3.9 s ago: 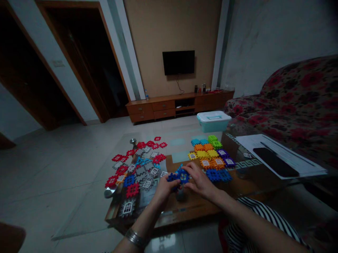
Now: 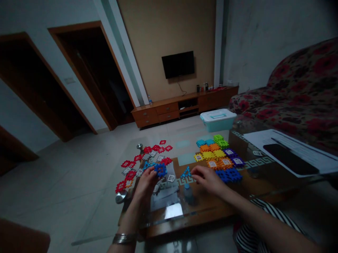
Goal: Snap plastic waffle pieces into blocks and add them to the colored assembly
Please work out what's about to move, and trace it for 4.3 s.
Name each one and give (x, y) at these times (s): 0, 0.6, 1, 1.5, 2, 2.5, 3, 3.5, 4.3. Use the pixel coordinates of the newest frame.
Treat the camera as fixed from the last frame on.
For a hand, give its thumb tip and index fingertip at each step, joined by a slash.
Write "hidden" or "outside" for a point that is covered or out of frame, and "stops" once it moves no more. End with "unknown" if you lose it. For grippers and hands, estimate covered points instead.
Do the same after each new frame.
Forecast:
blue waffle piece: hidden (191, 184) (235, 167) (232, 171) (232, 173) stops
stack of gray waffle pieces: hidden hidden hidden hidden hidden hidden (157, 185) (165, 174) (184, 193)
right hand: (194, 176)/(192, 176) (195, 182)/(191, 178) (233, 163)/(237, 162) (237, 170)/(237, 169) (217, 168)/(215, 168) (180, 186)/(175, 183) (164, 184)/(161, 175) (171, 167)/(167, 162) (188, 189)/(182, 183)

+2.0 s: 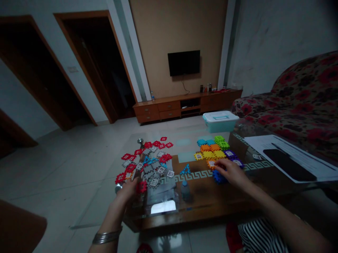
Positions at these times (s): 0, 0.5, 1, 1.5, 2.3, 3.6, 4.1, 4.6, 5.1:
stack of gray waffle pieces: hidden hidden (157, 179) (165, 169) (183, 189) (181, 186) (186, 180) (182, 182) (197, 195)
left hand: (135, 195)/(139, 179) (148, 177)/(149, 170) (150, 173)/(152, 172) (161, 166)/(159, 170) (178, 201)/(177, 187) (147, 176)/(147, 172) (158, 175)/(159, 166) (177, 194)/(179, 177) (175, 193)/(181, 181)
right hand: (217, 167)/(214, 167) (179, 181)/(174, 179) (163, 179)/(161, 170) (171, 162)/(168, 157) (186, 185)/(181, 179) (183, 197)/(178, 183) (189, 188)/(183, 175) (186, 190)/(182, 180) (203, 208)/(196, 194)

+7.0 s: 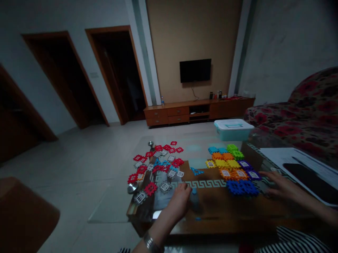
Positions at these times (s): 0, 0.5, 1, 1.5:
gray waffle piece: (170, 156) (170, 156) (159, 159) (213, 153)
gray piece with white arched window: (141, 197) (141, 197) (141, 197) (128, 196)
left hand: (188, 204)/(192, 193) (177, 194)/(178, 188) (164, 193)/(168, 188) (139, 190)/(140, 185)
right hand: (264, 186)/(257, 175) (163, 158)/(163, 154) (147, 160)/(148, 156) (210, 155)/(209, 159)

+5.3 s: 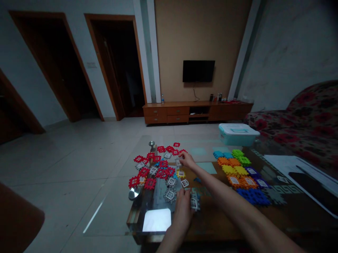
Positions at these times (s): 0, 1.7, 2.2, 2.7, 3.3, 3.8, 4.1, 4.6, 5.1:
gray piece with white arched window: (194, 203) (200, 195) (204, 169) (207, 150) (211, 153) stops
gray piece with white window: (170, 195) (177, 193) (191, 197) (195, 195) (194, 196) (197, 197) (194, 193) (202, 191) (192, 197)
gray piece with white window: (171, 182) (171, 182) (171, 182) (171, 182) (168, 181) (165, 180) (172, 182) (195, 202) (189, 201)
light blue triangle piece: hidden hidden hidden hidden (181, 170) (184, 189) stops
left hand: (191, 213)/(191, 191) (175, 193)/(178, 188) (186, 197)/(190, 192) (190, 200)/(193, 188) (173, 186)/(175, 182) (167, 180)/(167, 179) (176, 182)/(171, 177) (192, 203)/(196, 197) (186, 199)/(188, 184)

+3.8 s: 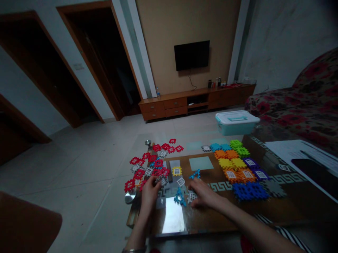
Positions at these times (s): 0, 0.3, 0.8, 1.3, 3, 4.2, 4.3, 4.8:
gray piece with white window: (192, 197) (189, 193) (197, 189) (186, 198) (200, 148) (206, 148) stops
gray piece with white window: (160, 181) (167, 183) (191, 201) (185, 200) (201, 149) hidden hidden hidden
gray piece with white window: (149, 171) (149, 171) (149, 171) (149, 171) (149, 171) (172, 165) (182, 164) (209, 195)
gray piece with white window: (135, 168) (135, 168) (135, 168) (135, 168) (135, 168) (134, 166) (141, 162) (192, 186)
left hand: (160, 183)/(160, 182) (168, 185)/(164, 179) (186, 204)/(190, 197) (180, 200)/(183, 184) (183, 190)/(185, 185) (136, 166)/(136, 165) (143, 164)/(144, 164) (192, 191)/(188, 182)
right hand: (193, 207)/(189, 192) (191, 200)/(186, 187) (202, 197)/(197, 186) (193, 205)/(183, 195) (198, 153)/(192, 148) (174, 163)/(171, 160) (185, 165)/(181, 159) (209, 188)/(202, 185)

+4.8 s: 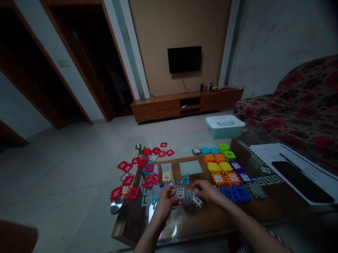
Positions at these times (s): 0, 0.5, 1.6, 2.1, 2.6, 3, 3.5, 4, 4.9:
gray piece with white window: (197, 200) (193, 194) (183, 216) (180, 217) (197, 168) (194, 161) (198, 161) stops
gray piece with white window: (180, 193) (179, 198) (181, 214) (180, 217) (196, 168) (193, 161) hidden hidden hidden
gray piece with white window: (153, 157) (153, 157) (153, 157) (153, 157) (153, 157) (153, 157) (151, 161) (165, 165) hidden
left hand: (180, 199)/(177, 189) (180, 202)/(178, 202) (174, 206)/(178, 196) (172, 199)/(175, 195) (175, 204)/(177, 197) (177, 207)/(179, 199) (159, 196)/(163, 187) (120, 180)/(122, 176) (121, 169)/(121, 169)
right hand: (198, 193)/(191, 191) (193, 190)/(190, 186) (184, 209)/(181, 206) (185, 229)/(180, 218) (199, 171)/(195, 170) (191, 160)/(189, 162) (144, 161)/(145, 157) (167, 165)/(164, 166) unknown

